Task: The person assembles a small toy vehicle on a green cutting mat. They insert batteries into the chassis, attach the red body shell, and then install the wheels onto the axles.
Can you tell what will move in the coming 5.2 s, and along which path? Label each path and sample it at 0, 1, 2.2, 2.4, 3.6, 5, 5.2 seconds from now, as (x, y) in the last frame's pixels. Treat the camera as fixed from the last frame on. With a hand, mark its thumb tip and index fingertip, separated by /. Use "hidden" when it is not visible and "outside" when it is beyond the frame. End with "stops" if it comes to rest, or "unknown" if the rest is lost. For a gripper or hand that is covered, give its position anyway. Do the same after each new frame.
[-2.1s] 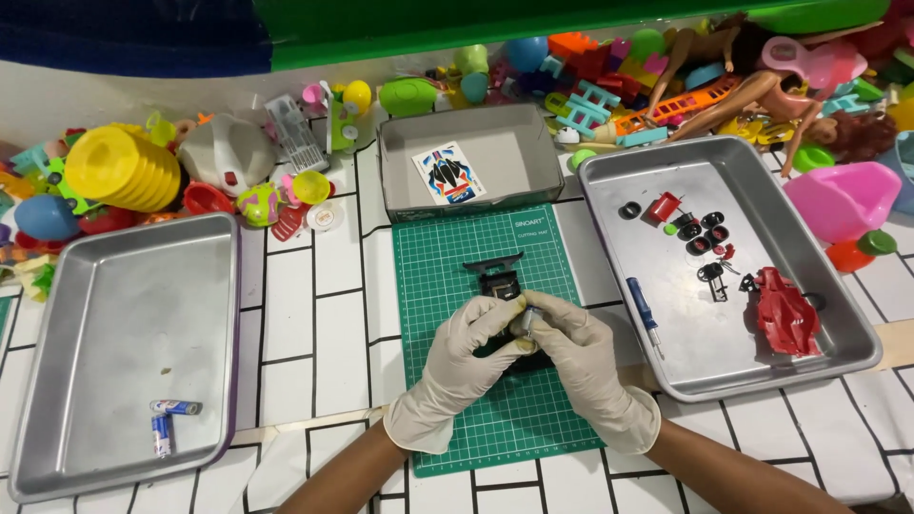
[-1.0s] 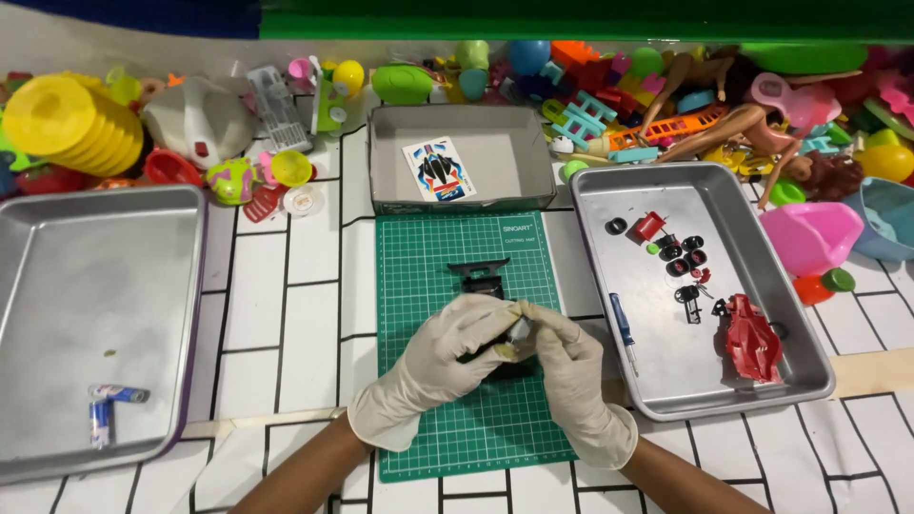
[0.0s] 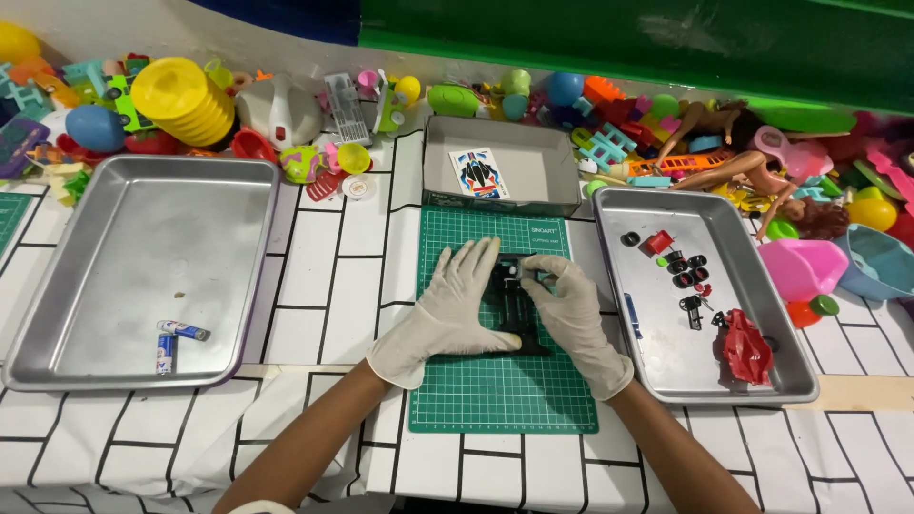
left hand: (526, 346)/(501, 240) (526, 351)/(506, 257) (521, 322)/(504, 232) (528, 341)/(506, 243) (515, 344)/(493, 259) (517, 319)/(502, 253) (514, 319)/(498, 253)
right hand: (521, 283)/(525, 264) (515, 283)/(513, 271) (698, 290)/(691, 268) (718, 303)/(714, 285) (713, 302)/(706, 295) (718, 306)/(715, 291) (715, 304)/(708, 287)

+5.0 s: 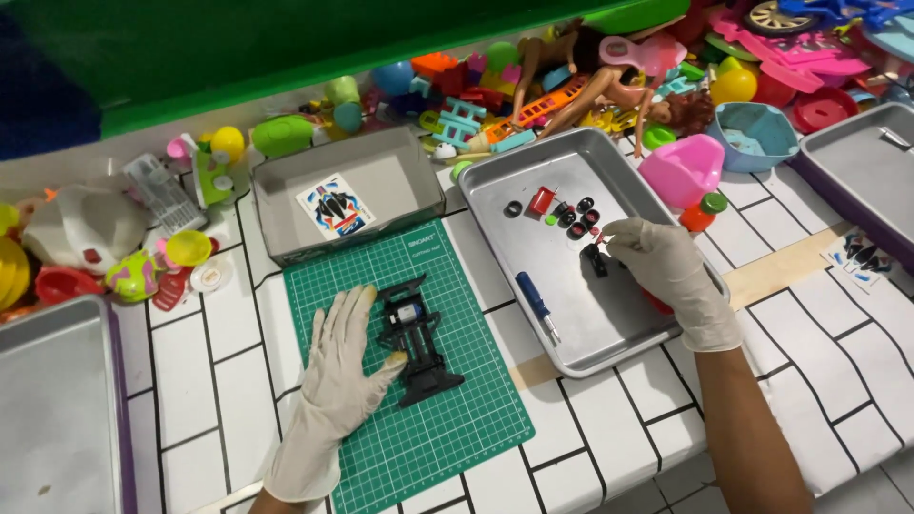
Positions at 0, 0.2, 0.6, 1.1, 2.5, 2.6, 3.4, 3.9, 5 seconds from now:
left hand: (405, 358)/(369, 291) (404, 357)/(369, 290) (412, 353)/(363, 290) (415, 353)/(363, 287) (409, 365)/(406, 385) (409, 367)/(402, 388) (408, 367)/(409, 381) (409, 370)/(416, 371) (410, 368)/(415, 372)
right hand: (609, 248)/(602, 234) (604, 248)/(594, 233) (585, 266)/(579, 251) (583, 257)/(584, 237) (437, 377)/(429, 344) (435, 379)/(427, 346) (446, 378)/(432, 353) (449, 370)/(432, 349) (458, 343)/(439, 339)

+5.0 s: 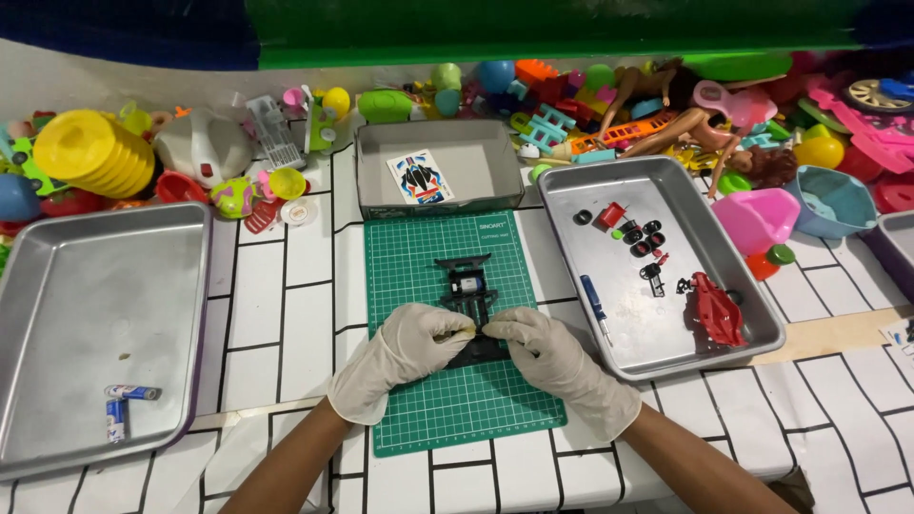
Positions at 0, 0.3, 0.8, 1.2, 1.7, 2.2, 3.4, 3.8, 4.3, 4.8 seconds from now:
blue and white AA battery: (134, 391) (134, 391) (134, 391) (134, 391) (134, 391) (155, 356) (490, 298) (461, 311) stops
left hand: (465, 334)/(469, 339) (466, 328)/(471, 334) (376, 298)/(381, 289) (146, 372)/(113, 396) (152, 367)/(120, 410) (139, 363)/(129, 334) (452, 313)/(475, 292) (473, 373)/(449, 275) stops
right hand: (511, 324)/(495, 316) (506, 329)/(489, 324) (503, 327)/(482, 321) (500, 329)/(483, 326) (501, 327)/(483, 327) (506, 330)/(487, 328) (494, 289)/(493, 267) (470, 305)/(467, 280) (472, 311)/(473, 286) (479, 309)/(468, 288)

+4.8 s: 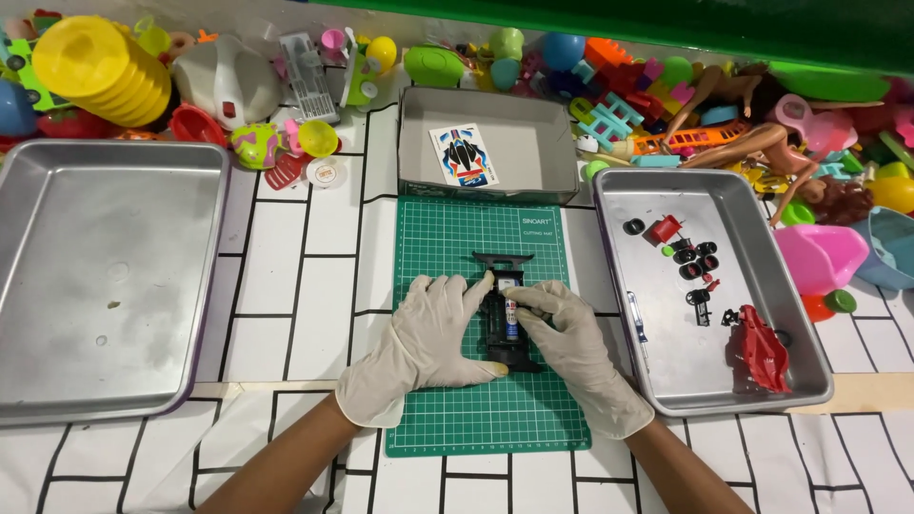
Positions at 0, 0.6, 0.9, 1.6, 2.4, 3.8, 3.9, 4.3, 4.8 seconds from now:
black toy car chassis: (506, 313) (506, 313) (506, 313) (506, 313) (493, 329) (489, 310) (506, 315) (514, 323) (509, 323)
small silver motor: (507, 284) (507, 284) (507, 284) (490, 301) (468, 321) (487, 336) (506, 339) (515, 349) (509, 350)
blue and white AA battery: (511, 318) (512, 318) (523, 325) (533, 346) (550, 379) (526, 339) (537, 336) (521, 328) (506, 318)
blue and white AA battery: hidden hidden hidden (582, 330) (642, 316) (587, 329) (579, 332) (545, 337) (518, 333)
left hand: (503, 376)/(493, 272) (501, 386)/(493, 276) (506, 386)/(494, 277) (544, 325)/(569, 276) (451, 335)/(429, 330) (505, 311)/(484, 304) (512, 316)/(493, 306) (516, 321)/(483, 309) (512, 318)/(474, 311)
right hand: (518, 312)/(510, 288) (517, 315)/(510, 290) (522, 313)/(508, 298) (539, 336)/(551, 304) (596, 295)/(604, 257) (556, 295)/(565, 274) (553, 295)/(561, 274) (531, 301)/(541, 280) (520, 309)/(527, 286)

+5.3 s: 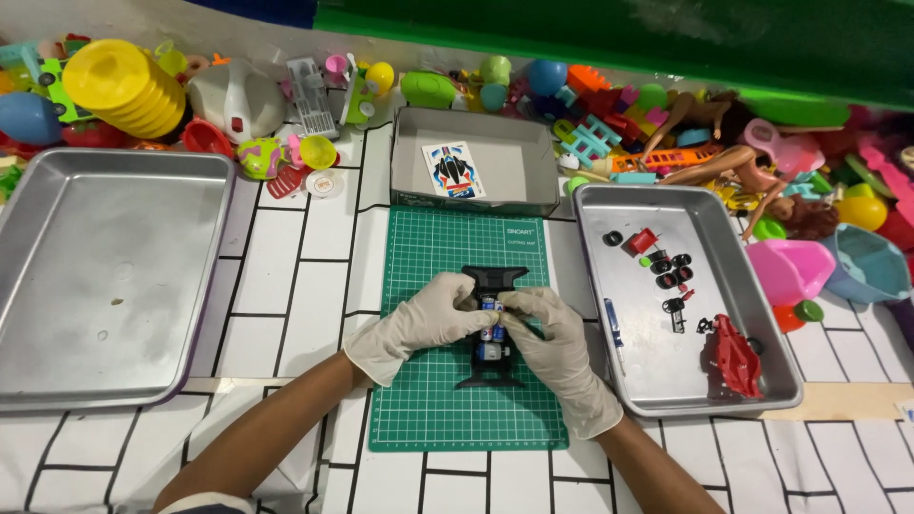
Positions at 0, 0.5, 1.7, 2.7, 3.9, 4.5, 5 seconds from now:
small silver motor: (490, 351) (488, 350) (490, 353) (498, 335) (486, 351) (488, 357) (483, 360)
blue and white AA battery: (487, 317) (482, 317) (482, 317) (490, 305) (480, 319) (486, 313) (407, 344)
blue and white AA battery: (498, 323) (492, 316) (491, 316) (501, 303) (491, 321) (499, 313) (427, 351)
left hand: (494, 316)/(463, 310) (485, 292)/(461, 309) (485, 295)/(466, 311) (481, 299)/(460, 258) (488, 332)/(486, 299) (493, 327)/(494, 305) (436, 304)/(432, 290)
right hand: (501, 311)/(505, 294) (499, 312)/(503, 285) (500, 313)/(500, 290) (496, 306)/(506, 272) (490, 330)/(492, 298) (507, 314)/(506, 298) (525, 304)/(518, 281)

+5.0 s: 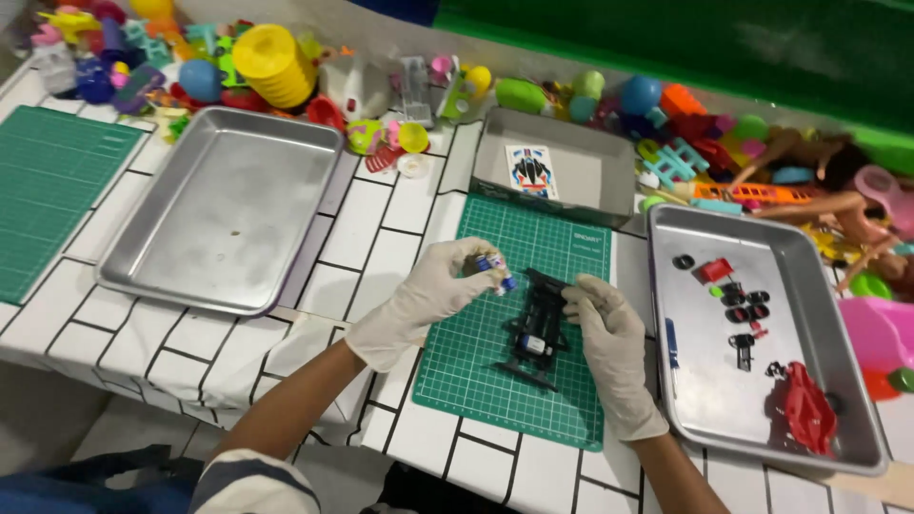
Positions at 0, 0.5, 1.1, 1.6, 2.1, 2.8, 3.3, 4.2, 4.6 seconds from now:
black toy car chassis: (541, 327) (548, 327) (543, 325) (550, 314) (547, 307) (536, 308) stops
blue and white AA battery: (486, 267) (261, 279) (266, 279) (266, 279) (266, 279) hidden hidden hidden hidden
blue and white AA battery: (501, 276) (272, 277) (282, 273) (282, 273) (282, 273) hidden hidden hidden hidden
red toy car body shell: (807, 408) (807, 408) (807, 408) (807, 408) (807, 408) (807, 408) (817, 416) (753, 383) (754, 383)
small black plastic clip: (775, 370) (775, 370) (775, 370) (775, 370) (775, 370) (791, 374) (687, 335) stops
left hand: (503, 277)/(501, 264) (274, 259)/(253, 262) (515, 290)/(493, 291) (555, 285)/(550, 272) (538, 278)/(536, 267) (529, 277)/(529, 265) (534, 280)/(535, 268) stops
right hand: (586, 299)/(583, 276) (594, 298)/(583, 283) (580, 298)/(580, 280) (579, 300)/(574, 276) (602, 302)/(591, 270) (781, 380)/(778, 356) (794, 365)/(798, 343) (778, 358)/(766, 342) (766, 311)/(750, 293)

